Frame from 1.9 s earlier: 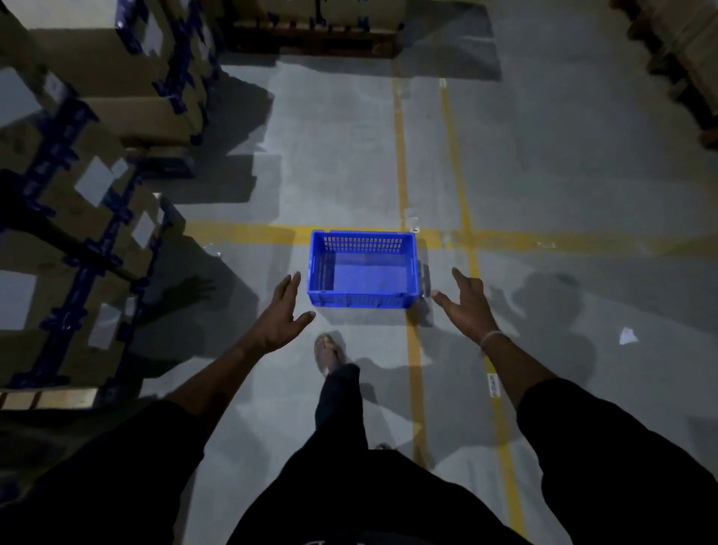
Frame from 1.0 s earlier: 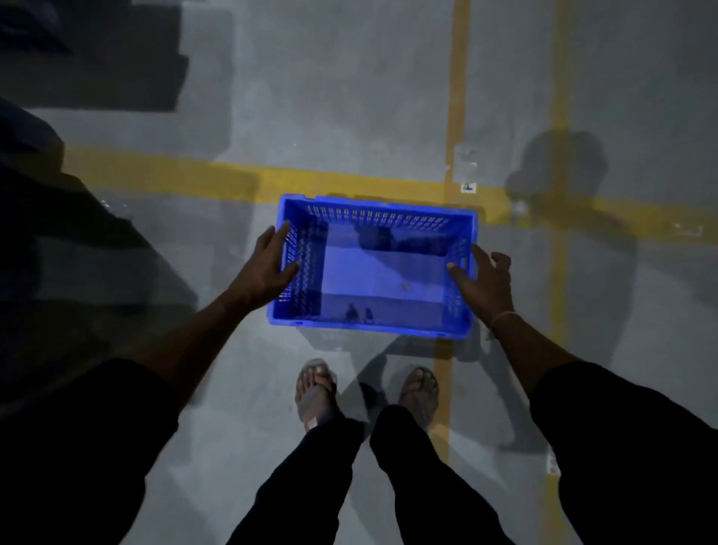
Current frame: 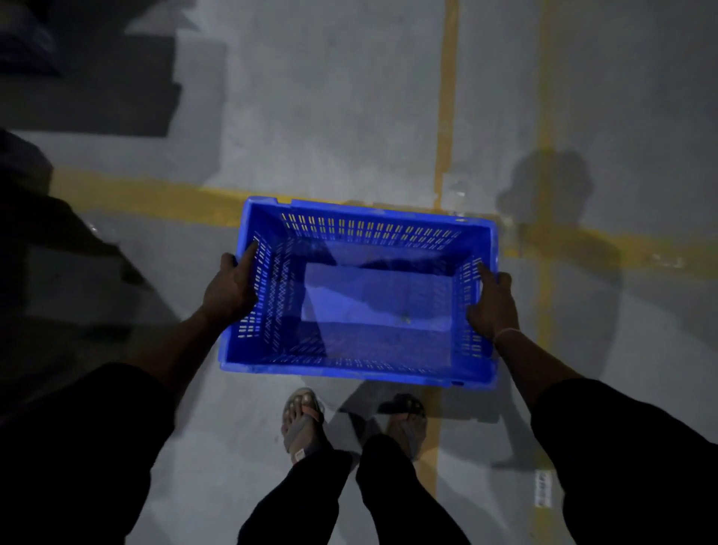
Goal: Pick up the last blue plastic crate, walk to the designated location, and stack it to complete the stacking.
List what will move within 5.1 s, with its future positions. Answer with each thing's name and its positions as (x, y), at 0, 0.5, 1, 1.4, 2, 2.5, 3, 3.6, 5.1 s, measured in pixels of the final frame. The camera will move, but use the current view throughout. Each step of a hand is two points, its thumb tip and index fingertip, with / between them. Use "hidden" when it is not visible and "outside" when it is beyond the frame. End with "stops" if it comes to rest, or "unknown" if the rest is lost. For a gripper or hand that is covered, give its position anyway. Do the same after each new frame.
blue slotted plastic crate: (362, 292) (294, 285) (93, 403) outside hidden hidden hidden hidden hidden
left hand: (256, 287)/(250, 247) outside unknown
right hand: (468, 308)/(479, 269) outside unknown

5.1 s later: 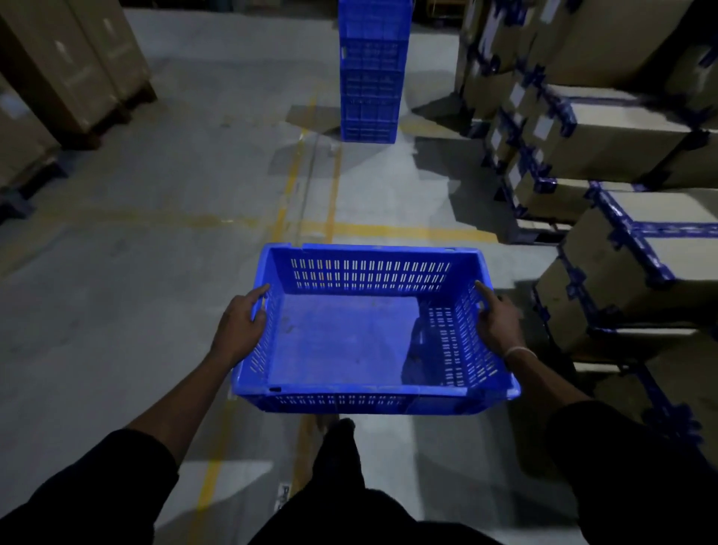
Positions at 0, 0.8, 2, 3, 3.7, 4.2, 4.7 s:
blue slotted plastic crate: (375, 328) (374, 154) (381, 20) outside stops
left hand: (261, 310)/(264, 285) (307, 138)/(309, 126) (337, 7)/outside outside outside outside outside
right hand: (480, 311)/(480, 283) (439, 149)/(439, 134) (426, 16)/(426, 6) outside outside outside outside

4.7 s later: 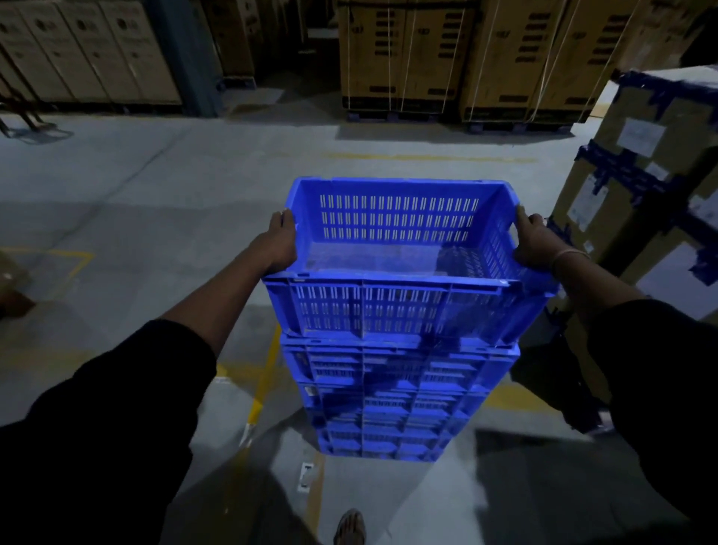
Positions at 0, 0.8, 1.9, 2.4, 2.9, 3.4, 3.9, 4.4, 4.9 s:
left hand: (289, 250)/(284, 209) (280, 246)/(276, 213) (292, 240)/(287, 212) (307, 258)/(285, 219) (459, 282)/(433, 275) (466, 296)/(422, 289) (473, 298)/(426, 289) (437, 280)/(404, 280) (347, 261)/(317, 233)
right hand: (513, 250)/(522, 203) (514, 258)/(526, 212) (515, 255)/(533, 210) (508, 270)/(531, 223) (504, 258)/(538, 229) (550, 282)/(511, 283) (574, 252)/(533, 264) (470, 255)/(485, 247) (467, 260)/(484, 247)

